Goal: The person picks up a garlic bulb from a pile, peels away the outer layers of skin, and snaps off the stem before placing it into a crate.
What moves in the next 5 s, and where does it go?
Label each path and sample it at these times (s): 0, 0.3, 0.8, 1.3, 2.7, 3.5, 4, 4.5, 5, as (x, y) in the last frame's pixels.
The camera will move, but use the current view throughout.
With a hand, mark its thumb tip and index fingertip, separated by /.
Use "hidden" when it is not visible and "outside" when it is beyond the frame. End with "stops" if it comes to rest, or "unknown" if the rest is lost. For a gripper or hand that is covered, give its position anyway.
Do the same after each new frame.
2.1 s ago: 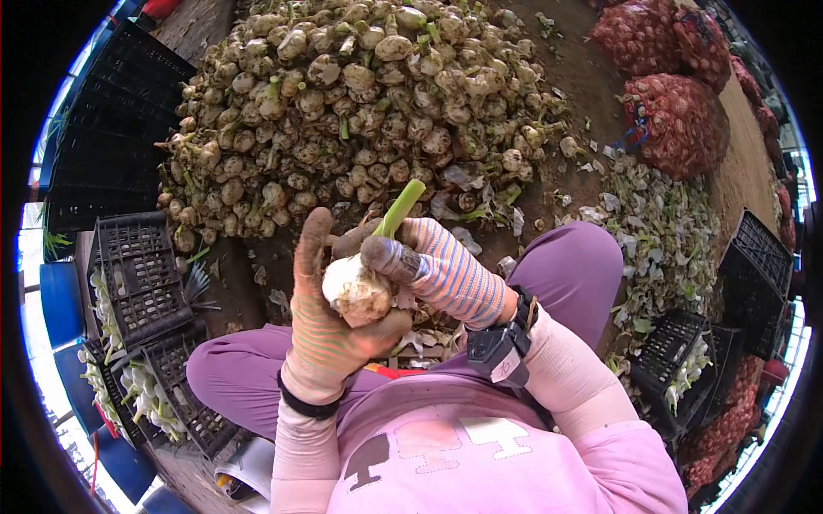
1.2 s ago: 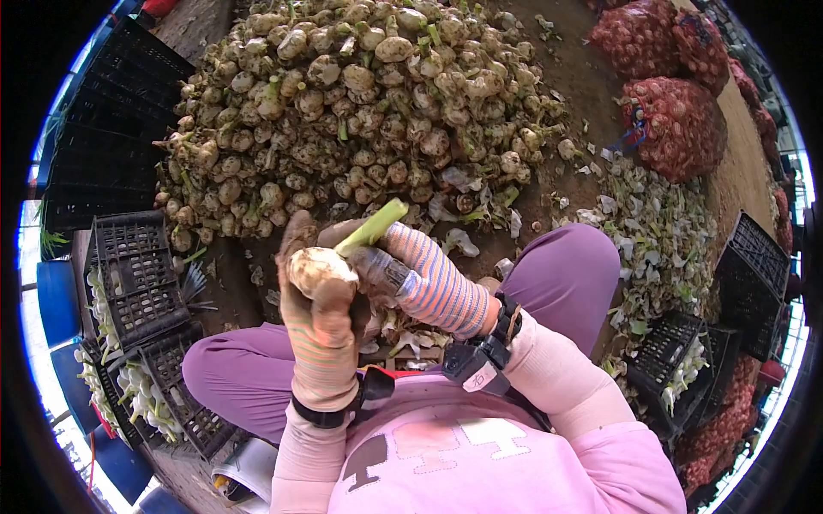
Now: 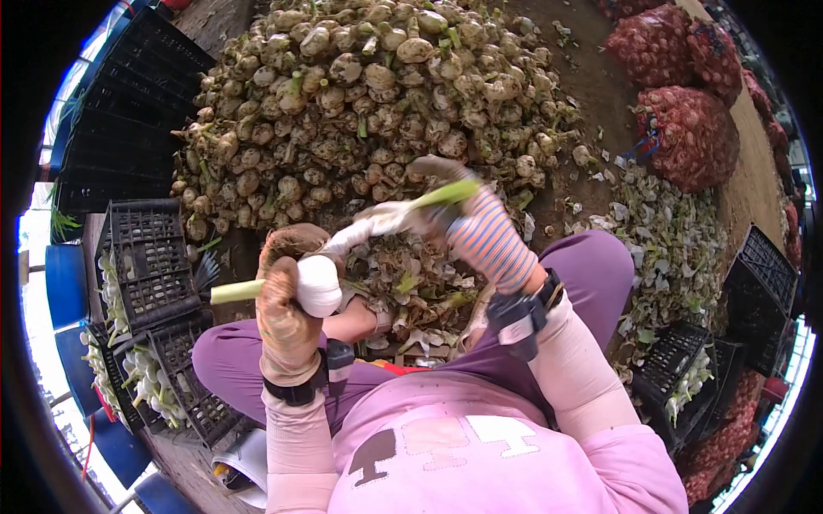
large garlic bulb with long green stem: (316, 285) (347, 299) (334, 293) (314, 284) hidden hidden hidden hidden hidden
small garlic bulb with green stem: hidden hidden hidden hidden (380, 207) (370, 274) (377, 259) (371, 250) (364, 242)
left hand: (289, 261)/(312, 231) (355, 289)/(325, 231) (313, 317)/(322, 253) (275, 310)/(277, 257) (396, 223)/(374, 178) (373, 275)/(370, 241) (404, 274)/(370, 229) (369, 245)/(368, 211) (363, 255)/(357, 209)
right hand: (410, 237)/(409, 179) (368, 283)/(355, 257) (425, 186)/(403, 175) (374, 225)/(369, 219) (410, 190)/(392, 211) (408, 276)/(381, 273) (409, 247)/(389, 228) (404, 238)/(387, 227) (408, 228)/(387, 212)

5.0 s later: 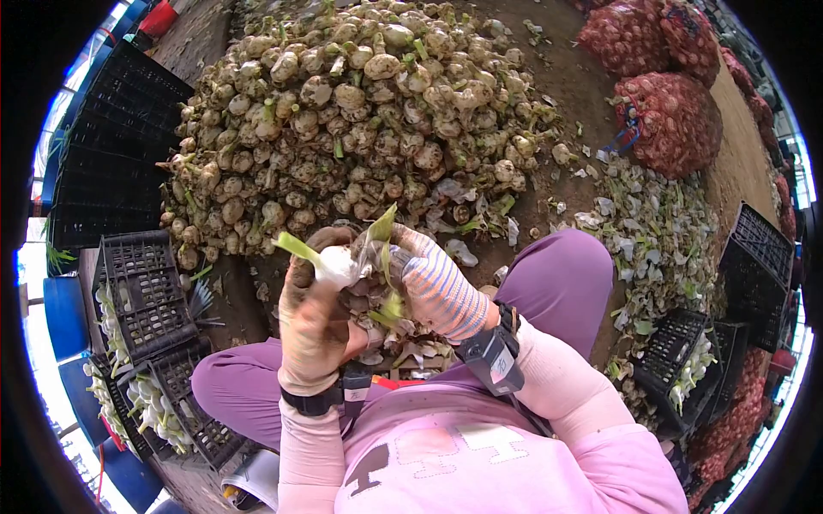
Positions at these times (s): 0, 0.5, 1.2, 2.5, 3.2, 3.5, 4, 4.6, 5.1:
small garlic bulb with green stem: (336, 267) (319, 273) (299, 267) (308, 296) (108, 314) hidden hidden hidden hidden
garlic bulb with green stem: hidden hidden hidden hidden hidden hidden (342, 219) (365, 261) (369, 284)
left hand: (334, 281)/(328, 236) (304, 263)/(312, 244) (294, 282)/(281, 258) (275, 293)/(279, 270) (111, 312)/(119, 279) (314, 204)/(311, 192) (349, 222)/(337, 200) (375, 284)/(365, 225) (389, 296)/(361, 240)
right hand: (376, 251)/(356, 236) (351, 273)/(341, 246) (359, 295)/(348, 266) (337, 297)/(326, 266) (346, 314)/(347, 298) (353, 295)/(348, 269) (390, 210)/(389, 202) (384, 243)/(365, 246) (384, 253)/(364, 242)

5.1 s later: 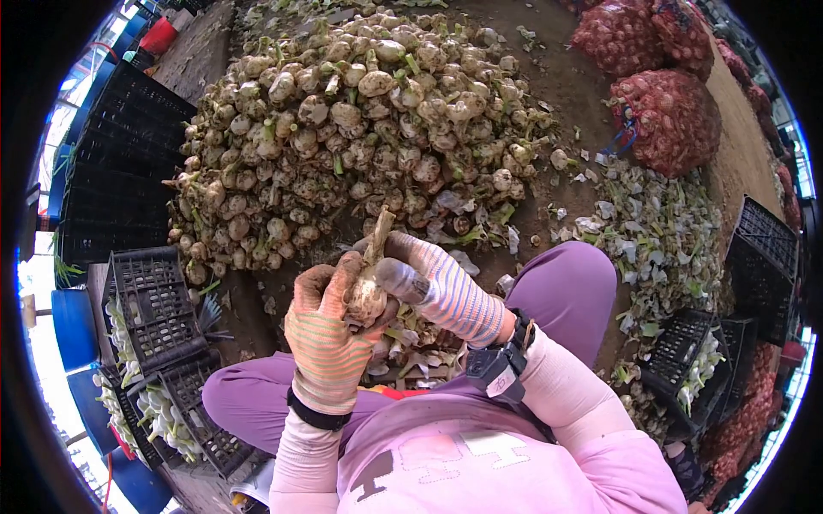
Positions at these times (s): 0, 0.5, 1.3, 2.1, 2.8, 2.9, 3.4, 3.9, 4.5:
garlic bulb with green stem: (364, 298) (357, 299) (341, 281) (304, 321) (311, 312) (308, 305) (321, 298) (148, 386) hidden
left hand: (384, 309)/(355, 257) (388, 317)/(353, 257) (295, 267)/(328, 244) (259, 292)/(295, 251) (271, 288)/(306, 261) (265, 289)/(301, 260) (285, 291)/(320, 273) (139, 392)/(143, 366) (377, 246)/(362, 218)
right hand: (375, 269)/(358, 258) (370, 279)/(351, 264) (381, 260)/(363, 254) (375, 356)/(362, 346) (349, 325)/(345, 315) (348, 321)/(342, 316) (332, 320)/(320, 288) (379, 331)/(366, 319) (378, 290)/(370, 268)

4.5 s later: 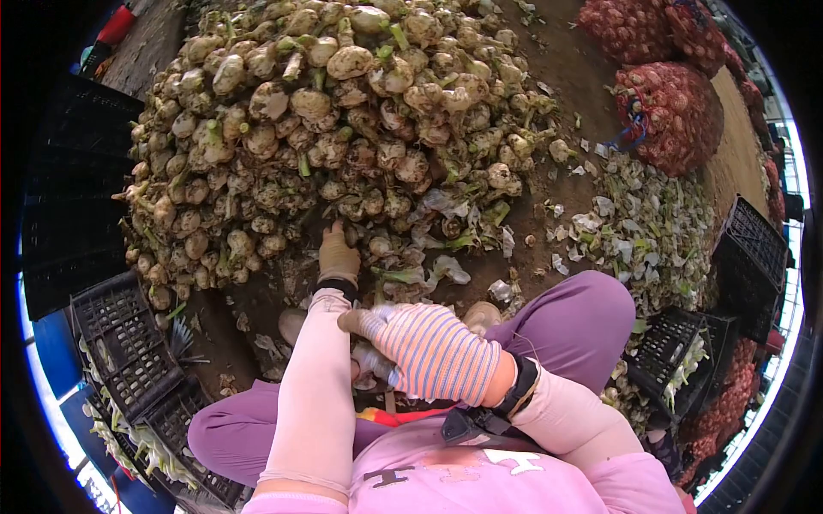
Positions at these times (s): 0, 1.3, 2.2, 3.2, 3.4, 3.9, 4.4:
garlic bulb with ragged stem: hidden (357, 442) (374, 401) (307, 366) (312, 367) (313, 382) (311, 396)
left hand: (355, 254)/(336, 221) (385, 440)/(312, 411) (367, 425)/(358, 413) (288, 392)/(276, 369) (291, 392)/(277, 372) (309, 408)/(288, 399) (292, 407)/(272, 390)
right hand: (371, 356)/(357, 328) (391, 429)/(360, 407) (400, 346)/(382, 326) (358, 380)/(337, 333) (348, 371)/(335, 333) (339, 424)/(346, 370) (351, 374)/(347, 364)

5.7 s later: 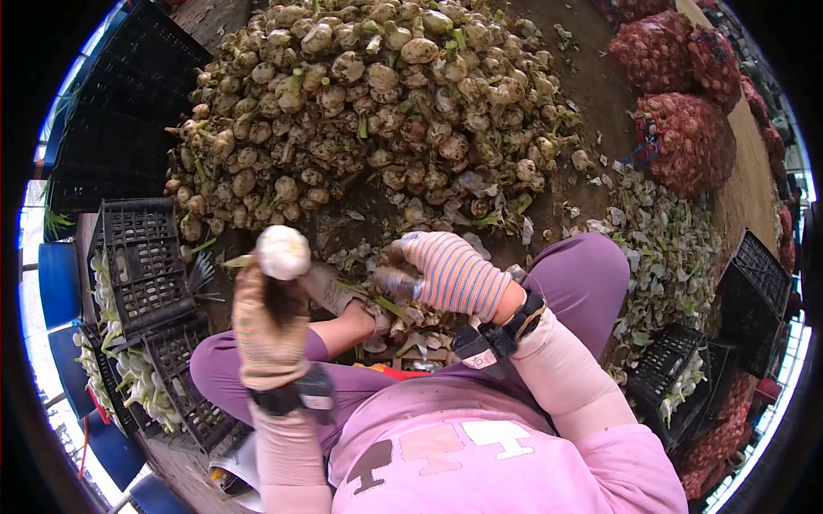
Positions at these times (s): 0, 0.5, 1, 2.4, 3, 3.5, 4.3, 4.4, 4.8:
garlic bulb with thin stem: hidden hidden (390, 179) (382, 284) (388, 287) (328, 253) (358, 262) (342, 265) (268, 256)
left hand: (238, 267)/(250, 247) (378, 199)/(376, 183) (393, 172)/(391, 164) (339, 238)/(364, 235) (352, 281)/(354, 261) (282, 248)/(299, 240) (328, 271)/(324, 253) (314, 266)/(309, 259) (209, 254)/(226, 254)
right hand: (387, 280)/(400, 263) (388, 311)/(393, 280) (418, 232)/(406, 239) (425, 280)/(401, 271) (408, 288)/(389, 273) (378, 313)/(382, 280) (404, 274)/(393, 283) (404, 290)/(394, 286) (407, 307)/(402, 300)

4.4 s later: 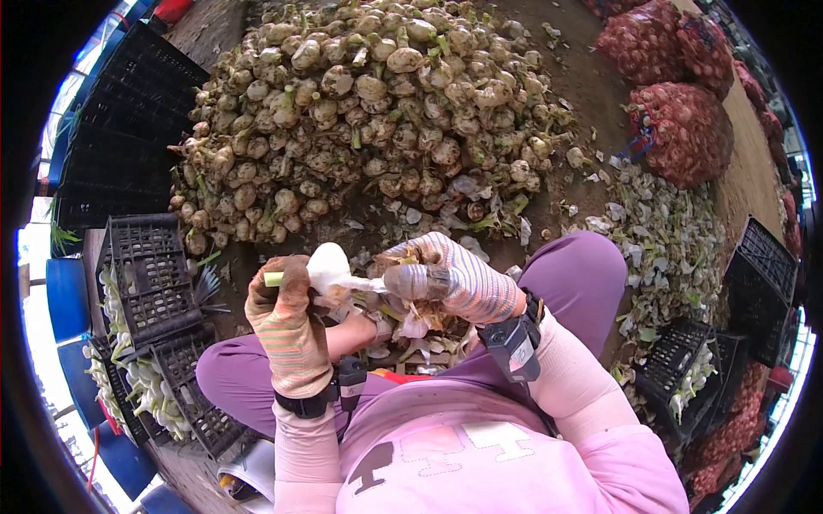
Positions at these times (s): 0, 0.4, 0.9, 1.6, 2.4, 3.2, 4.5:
garlic bulb with thin stem: (328, 269) (265, 264) hidden hidden hidden hidden hidden
left hand: (301, 270)/(298, 264) (209, 264)/(225, 263) (192, 217)/(191, 205) (411, 200)/(398, 177) (420, 256)/(411, 230) (413, 293)/(370, 216) (434, 285)/(436, 262)
right hand: (386, 290)/(380, 288) (391, 306)/(387, 301) (365, 314)/(369, 282) (413, 268)/(397, 234) (419, 280)/(402, 249) (412, 255)/(402, 229) (760, 362)/(754, 344)

